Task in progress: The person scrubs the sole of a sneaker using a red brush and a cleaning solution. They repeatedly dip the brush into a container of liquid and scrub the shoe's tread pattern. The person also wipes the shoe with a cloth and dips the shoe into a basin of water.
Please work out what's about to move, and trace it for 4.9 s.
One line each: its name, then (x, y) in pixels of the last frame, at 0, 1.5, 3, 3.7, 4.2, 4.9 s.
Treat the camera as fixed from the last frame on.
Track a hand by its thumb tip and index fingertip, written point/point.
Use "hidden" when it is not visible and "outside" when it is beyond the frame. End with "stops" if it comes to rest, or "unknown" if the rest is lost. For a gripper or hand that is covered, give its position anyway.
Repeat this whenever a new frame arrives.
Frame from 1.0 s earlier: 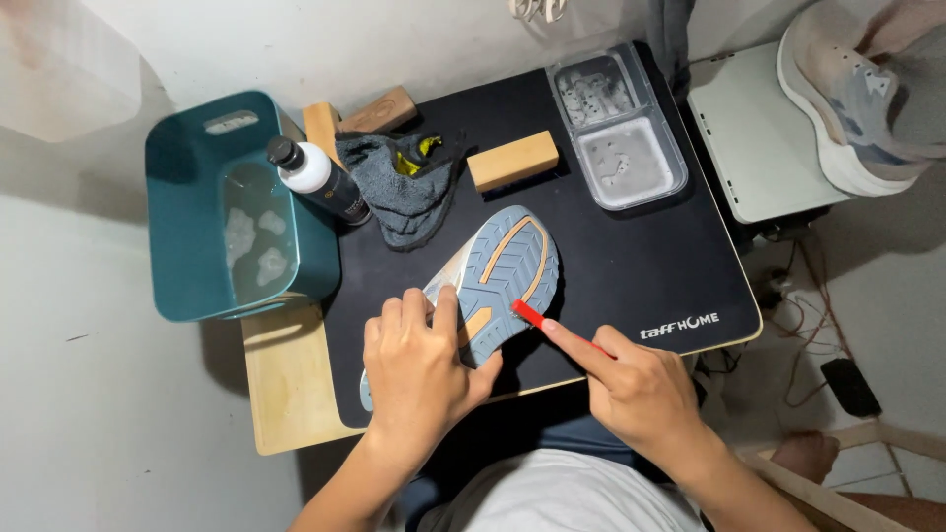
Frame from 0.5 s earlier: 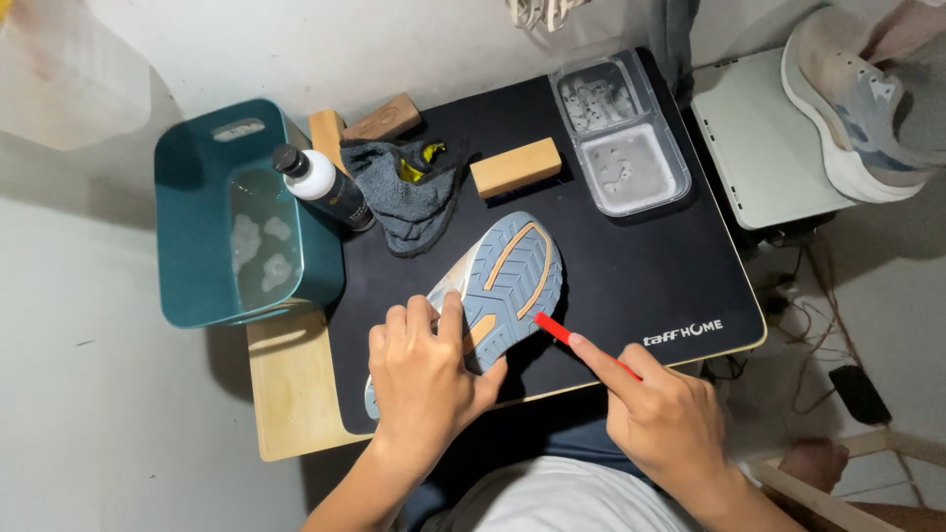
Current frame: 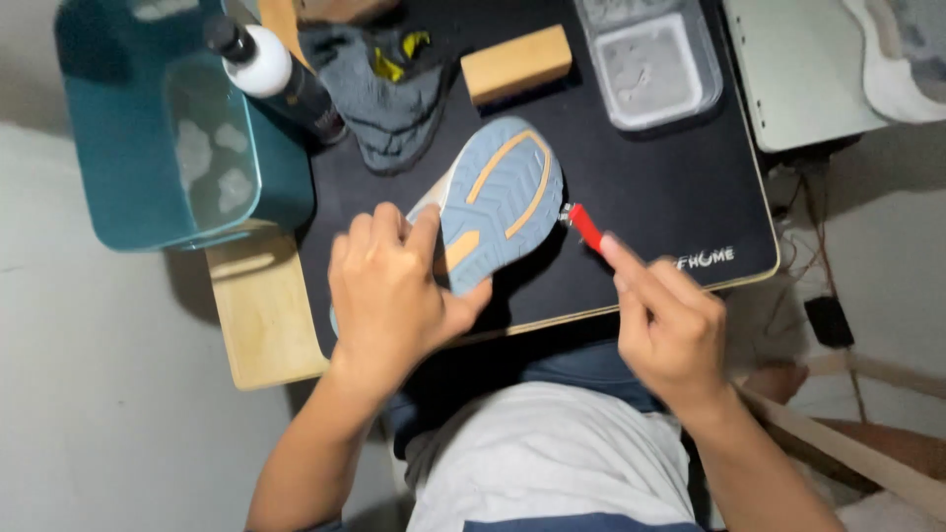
red brush: (609, 254) (628, 227) stops
sneaker with blue and orange sole: (458, 233) (444, 235) (435, 239) (438, 238) (421, 247) (385, 248)
left hand: (486, 278)/(425, 230) (472, 273)/(420, 215) (466, 279)/(411, 222) (468, 277)/(413, 225) (457, 280)/(407, 233) (454, 286)/(396, 252)
right hand: (631, 268)/(609, 240) (551, 416)/(554, 428) (457, 384)/(451, 382) (453, 402)/(456, 401) (205, 178)/(177, 186) (144, 124)/(159, 144)

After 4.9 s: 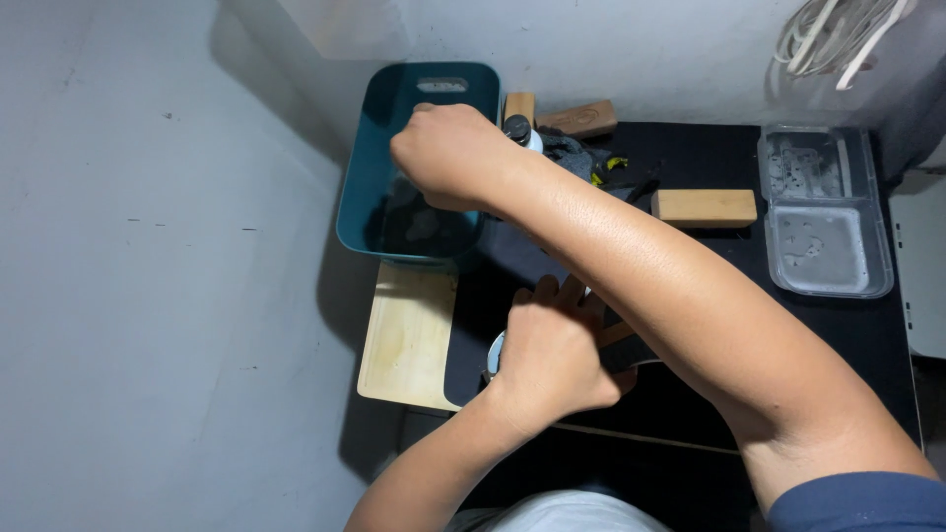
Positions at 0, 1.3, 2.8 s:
sneaker with blue and orange sole: (588, 318) (620, 323) (635, 315)
left hand: (646, 373)/(593, 324) (650, 375)/(597, 300) (650, 362)/(626, 286)
right hand: (433, 160)/(436, 177) (590, 205)/(596, 163) (760, 337)/(762, 332)

